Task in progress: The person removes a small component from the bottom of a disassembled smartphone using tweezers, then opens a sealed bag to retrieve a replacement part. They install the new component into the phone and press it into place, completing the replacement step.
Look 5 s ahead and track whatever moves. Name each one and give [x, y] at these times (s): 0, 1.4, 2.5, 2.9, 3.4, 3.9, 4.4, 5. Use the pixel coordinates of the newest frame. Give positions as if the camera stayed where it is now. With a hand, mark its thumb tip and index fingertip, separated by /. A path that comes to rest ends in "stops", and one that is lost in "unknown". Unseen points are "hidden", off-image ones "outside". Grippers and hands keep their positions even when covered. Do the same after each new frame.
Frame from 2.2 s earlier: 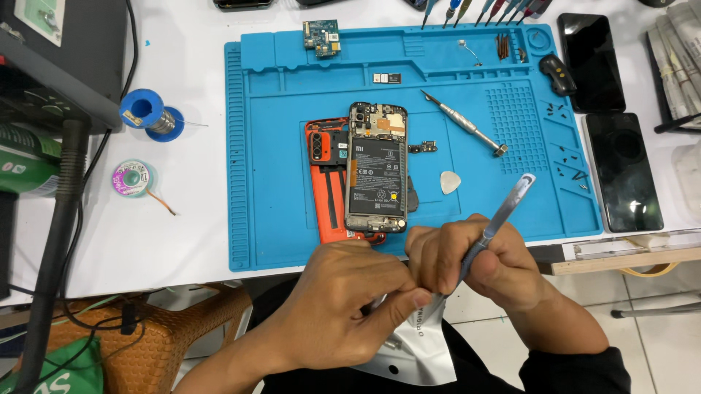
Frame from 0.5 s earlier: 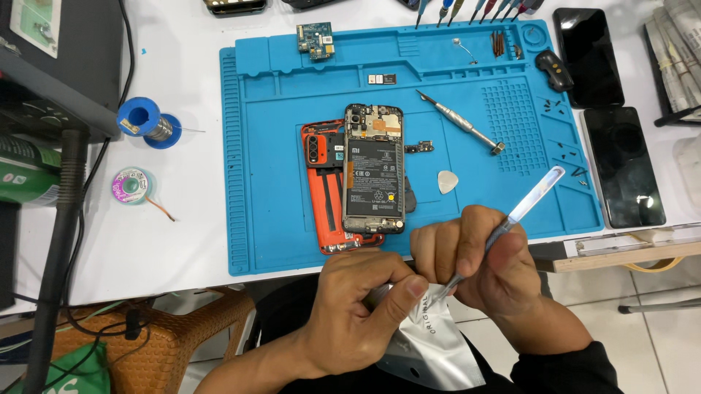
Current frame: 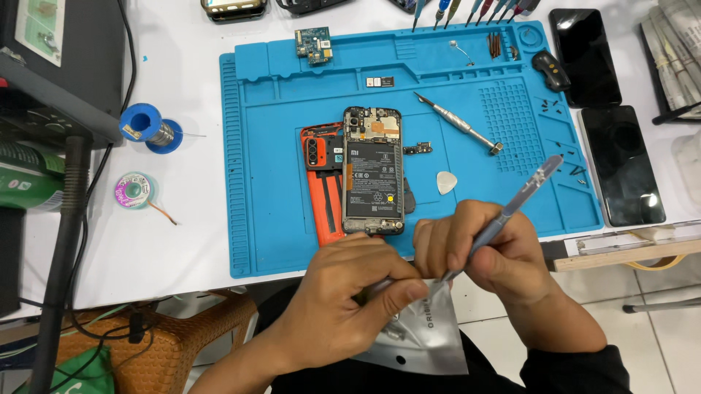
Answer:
metal tweezers: [502, 219] [474, 239] [498, 174] [472, 187] [481, 191] stops
silver anti-static bag: [418, 332] [384, 318] [370, 268] [395, 261] [402, 273] [400, 276] [400, 275] [398, 287]
left hand: [425, 286]/[416, 294] [408, 256]/[392, 272] [379, 232]/[371, 218] [392, 242]/[386, 237] [406, 241]/[410, 237] [394, 238]/[405, 236] [389, 251]/[409, 234] [400, 254]/[405, 246]
right hand: [478, 256]/[459, 263] [463, 254]/[439, 259] [482, 191]/[482, 151] [461, 192]/[489, 191] [410, 267]/[413, 276] [410, 262]/[405, 264] [413, 262]/[413, 265] [422, 258]/[415, 256]

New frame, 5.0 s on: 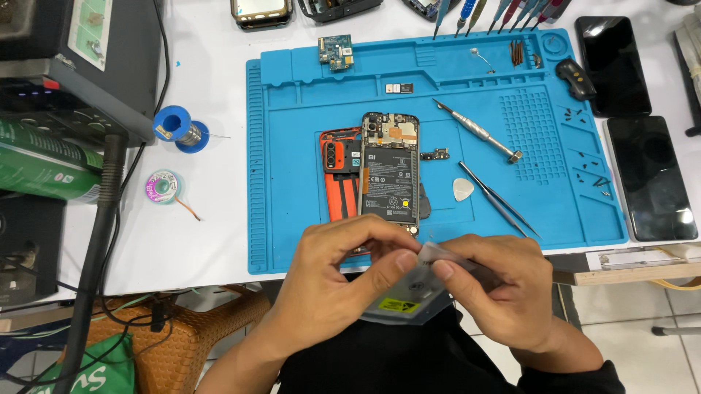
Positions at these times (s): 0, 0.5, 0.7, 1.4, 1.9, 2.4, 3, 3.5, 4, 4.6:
silver anti-static bag: [412, 291] [417, 298] [420, 299] [414, 296] [446, 209] [415, 184] [410, 187] [430, 187] [467, 198] [453, 193]
left hand: [415, 258]/[420, 251] [418, 267]/[420, 271] [417, 269]/[421, 270] [404, 268]/[405, 268] [419, 239]/[419, 238] [437, 229]/[431, 241] [432, 236]/[422, 245] [440, 242]/[437, 219] [413, 217]/[422, 224] [409, 211]/[411, 218]
right hand: [437, 263]/[429, 261] [432, 274]/[429, 270] [432, 278]/[429, 269] [419, 278]/[419, 274] [464, 236]/[500, 222] [449, 234]/[447, 227] [441, 225]/[436, 228] [443, 227]/[445, 237] [440, 218]/[439, 226] [429, 219]/[439, 241]

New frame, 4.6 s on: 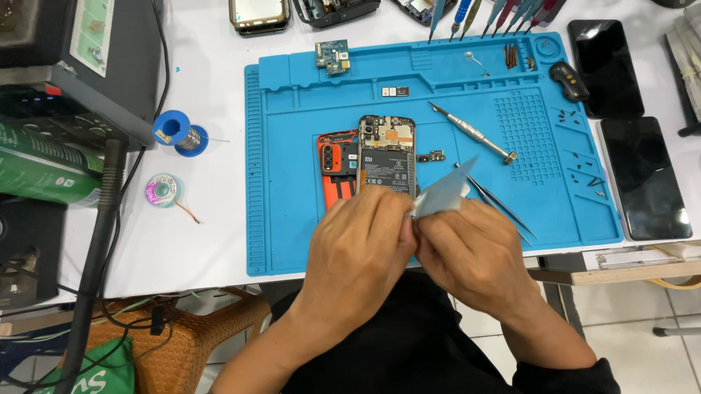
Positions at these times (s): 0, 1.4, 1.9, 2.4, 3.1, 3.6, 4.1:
silver anti-static bag: [445, 193] [449, 193] [441, 188] [441, 179] [444, 175] [444, 183] [543, 114]
replacement charging port board: hidden hidden hidden hidden [435, 200] [417, 208] [397, 189]
left hand: [403, 211]/[404, 218] [400, 214]/[408, 223] [402, 199]/[416, 190] [399, 185]/[405, 182] [408, 191]/[397, 195] [416, 208]/[401, 218] [388, 192]/[387, 187]
right hand: [422, 219]/[433, 240] [435, 222]/[442, 252] [422, 222]/[438, 254] [487, 179]/[464, 184] [467, 175]/[458, 178] [458, 182]/[453, 190] [552, 135]/[554, 110]

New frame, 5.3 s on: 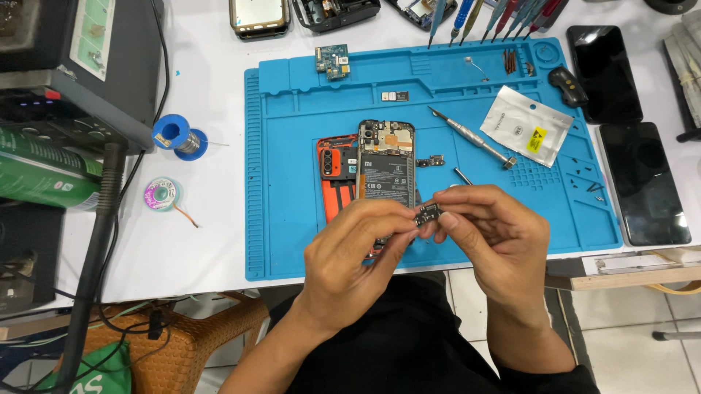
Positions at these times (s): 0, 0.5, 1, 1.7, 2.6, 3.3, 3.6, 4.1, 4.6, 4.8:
replacement charging port board: [428, 214] [450, 199] [432, 204] [438, 203] [468, 215] [428, 223] [424, 219] [437, 195] stops
opened smartphone with exposed battery: [387, 182] [387, 182] [386, 182] [401, 161] [402, 249] [401, 260] [399, 259] [406, 263] stops
left hand: [410, 229]/[410, 226] [381, 197]/[370, 179] [387, 202]/[360, 184] [394, 196]/[382, 166] [406, 207]/[388, 157] [413, 222]/[413, 230] [409, 219]/[406, 229] [415, 237]/[380, 166] [413, 240]/[379, 167] [414, 244]/[383, 167]
right hand: [442, 216]/[437, 198] [459, 191]/[463, 185] [440, 200]/[442, 192] [447, 195]/[447, 190] [474, 217]/[485, 211] [432, 232]/[451, 220] [432, 226]/[445, 215] [449, 197]/[459, 196] stops

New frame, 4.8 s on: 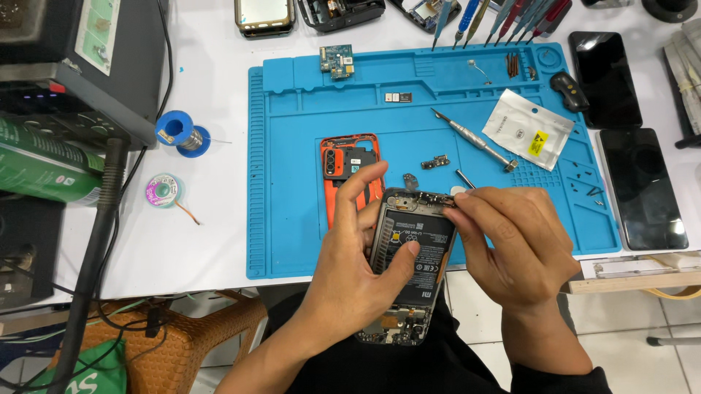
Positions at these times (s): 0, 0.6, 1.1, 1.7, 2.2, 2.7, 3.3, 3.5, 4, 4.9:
replacement charging port board: [436, 199] [427, 204] [431, 204] [433, 204] [427, 208] [430, 209] [423, 215] [422, 213] [420, 218] [413, 227]
opened smartphone with exposed battery: [407, 266] [409, 268] [412, 270] [412, 270] [411, 270] [412, 272] [409, 276] [408, 275] [405, 277] [401, 283]
left hand: [416, 244]/[386, 167] [418, 249]/[394, 171] [419, 254]/[399, 173] [419, 255]/[400, 175] [419, 254]/[400, 177] [420, 255]/[403, 178] [416, 237]/[418, 187] [416, 238]/[419, 190] [417, 234]/[421, 194] [398, 227]/[411, 213]
right hand: [451, 203]/[459, 198] [441, 208]/[452, 203] [441, 206]/[456, 200] [443, 206]/[459, 204] [436, 213]/[450, 208] [443, 210]/[456, 209] [434, 218]/[451, 215] [435, 216]/[447, 215] [441, 225]/[443, 219] [432, 229]/[438, 224]

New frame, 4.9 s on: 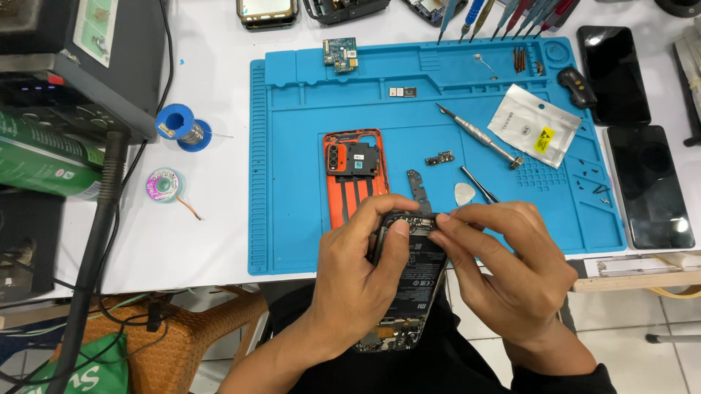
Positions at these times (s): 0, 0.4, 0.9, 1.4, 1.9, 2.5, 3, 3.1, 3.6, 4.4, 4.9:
replacement charging port board: [417, 224] [416, 226] [416, 231] [419, 235] [415, 236] [420, 242] [422, 244] [420, 241] [419, 245] [426, 247] [421, 250]
opened smartphone with exposed battery: [404, 281] [405, 283] [404, 286] [410, 290] [410, 288] [417, 291] [421, 290] [420, 289] [423, 288] [437, 293] [432, 298]
left hand: [402, 225]/[416, 211] [401, 225]/[415, 214] [400, 228]/[415, 219] [403, 235]/[417, 220] [399, 233]/[420, 224] [404, 241]/[422, 232] [410, 246]/[425, 235] [407, 243]/[422, 234] [410, 249]/[422, 238] [412, 273]/[432, 222] [406, 256]/[428, 233]
right hand: [436, 226]/[443, 222] [430, 227]/[440, 223] [430, 230]/[436, 232] [435, 239]/[445, 222] [433, 237]/[440, 221] [439, 243]/[443, 225] [441, 251]/[440, 224] [436, 255]/[437, 224] [427, 246]/[432, 243] [448, 243]/[449, 241] [441, 247]/[442, 247]

